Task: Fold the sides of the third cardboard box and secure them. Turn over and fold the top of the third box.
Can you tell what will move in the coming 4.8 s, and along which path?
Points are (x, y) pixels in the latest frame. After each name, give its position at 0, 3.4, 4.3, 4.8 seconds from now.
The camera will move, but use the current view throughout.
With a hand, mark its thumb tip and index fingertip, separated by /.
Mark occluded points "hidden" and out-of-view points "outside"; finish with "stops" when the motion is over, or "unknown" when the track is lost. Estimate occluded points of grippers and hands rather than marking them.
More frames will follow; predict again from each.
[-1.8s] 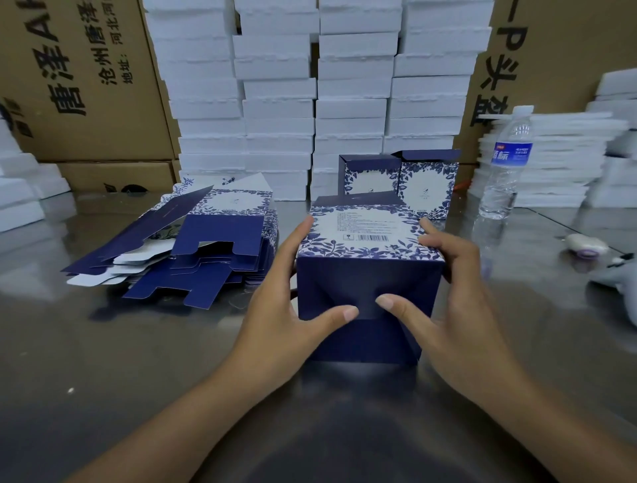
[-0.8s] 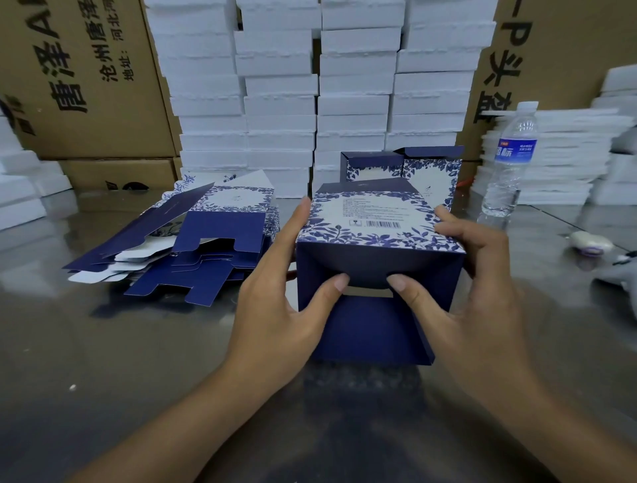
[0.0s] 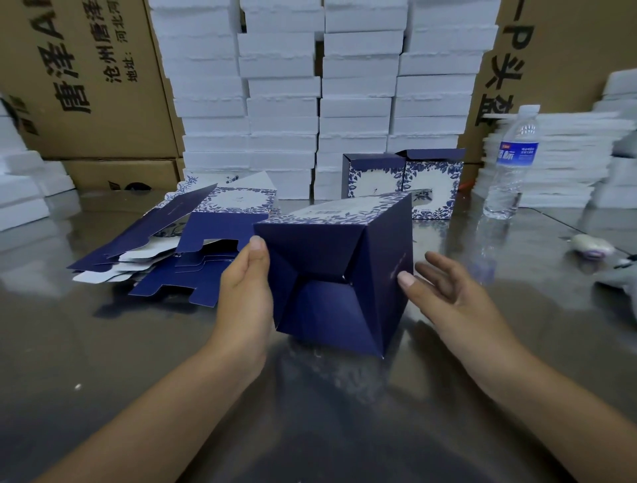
left hand: (259, 237)/(289, 234) (367, 328)/(320, 200) (367, 310)/(339, 211) (323, 243)/(326, 268)
right hand: (407, 283)/(415, 245) (391, 233)/(372, 226) (367, 249)/(370, 270) (357, 249)/(370, 283)

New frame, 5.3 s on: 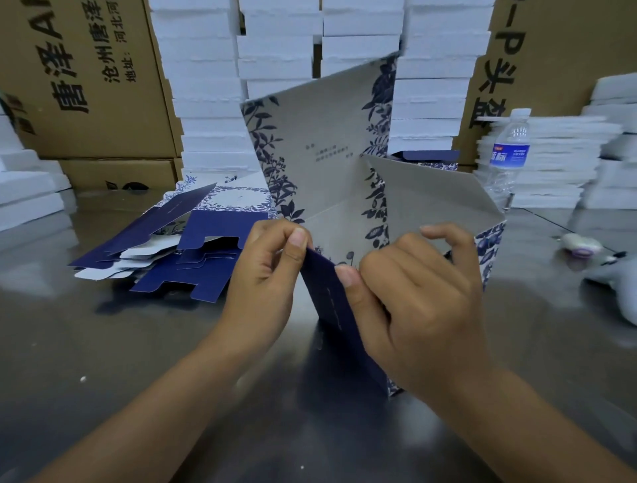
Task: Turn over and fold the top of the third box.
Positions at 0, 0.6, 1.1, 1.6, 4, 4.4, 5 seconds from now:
left hand: (304, 233)/(315, 255) (292, 225)/(304, 243) (280, 218)/(290, 211) (272, 214)/(272, 212) unknown
right hand: (359, 247)/(373, 289) (371, 244)/(382, 281) (380, 244)/(371, 260) (441, 213)/(420, 226) (418, 225)/(418, 247) (427, 224)/(434, 239) (440, 190)/(401, 232)

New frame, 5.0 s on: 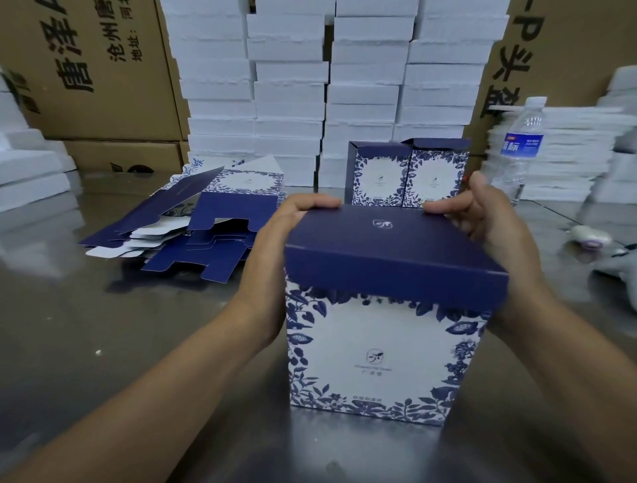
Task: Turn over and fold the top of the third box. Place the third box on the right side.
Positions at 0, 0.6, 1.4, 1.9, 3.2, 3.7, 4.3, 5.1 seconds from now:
left hand: (307, 215)/(340, 214) (351, 218)/(360, 204) (408, 220)/(394, 237) (375, 209)/(353, 229) (332, 196)/(339, 221) (377, 266)/(380, 210) (365, 242)/(334, 206) (352, 232)/(356, 210)
right hand: (458, 173)/(418, 214) (403, 210)/(386, 220) (404, 221)/(407, 237) (406, 214)/(406, 231) (435, 197)/(433, 224) (476, 197)/(461, 217) (428, 195)/(406, 207) (381, 231)/(380, 213)

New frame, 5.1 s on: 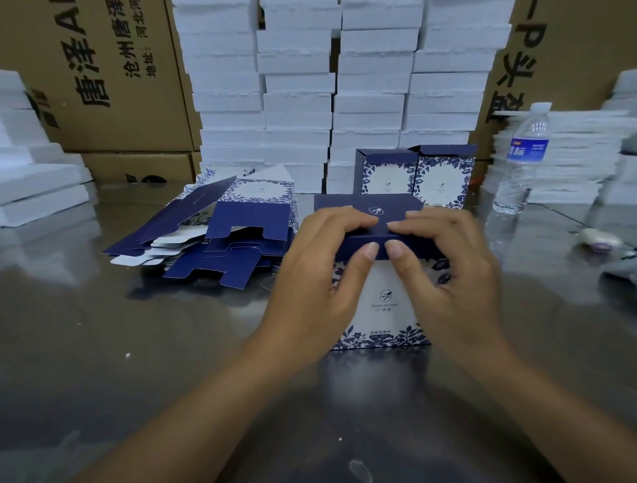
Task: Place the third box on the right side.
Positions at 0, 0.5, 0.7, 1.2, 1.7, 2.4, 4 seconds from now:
left hand: (368, 239)/(370, 218) (374, 234)/(379, 227) (370, 234)/(377, 224) (364, 231)/(359, 232) (332, 218)/(336, 223) (323, 213)/(338, 216) (364, 271)/(366, 253)
right hand: (396, 238)/(393, 221) (389, 234)/(393, 223) (407, 221)/(416, 219) (406, 221)/(410, 226) (423, 213)/(415, 219) (446, 206)/(422, 211) (320, 215)/(359, 169)

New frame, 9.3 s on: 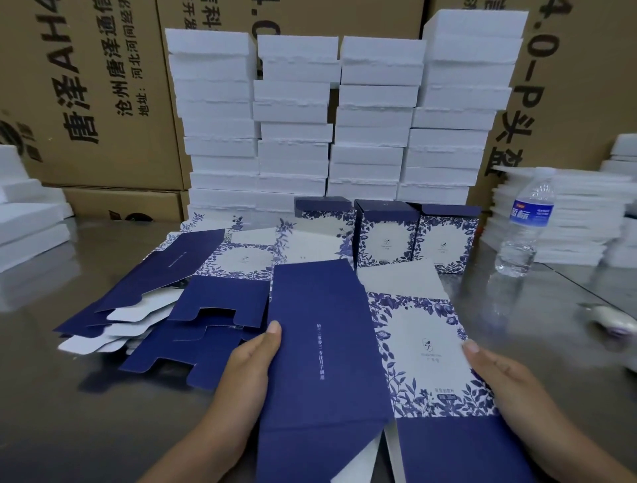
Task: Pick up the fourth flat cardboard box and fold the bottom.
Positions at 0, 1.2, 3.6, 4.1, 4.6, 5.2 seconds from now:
left hand: (279, 315)/(312, 328) (286, 324)/(312, 335) (299, 346)/(292, 315) (276, 320)/(293, 354) (265, 314)/(287, 347) (260, 321)/(273, 350)
right hand: (460, 342)/(429, 358) (464, 344)/(448, 363) (491, 325)/(453, 355) (461, 337)/(442, 364) (454, 337)/(451, 376) (456, 343)/(434, 367)

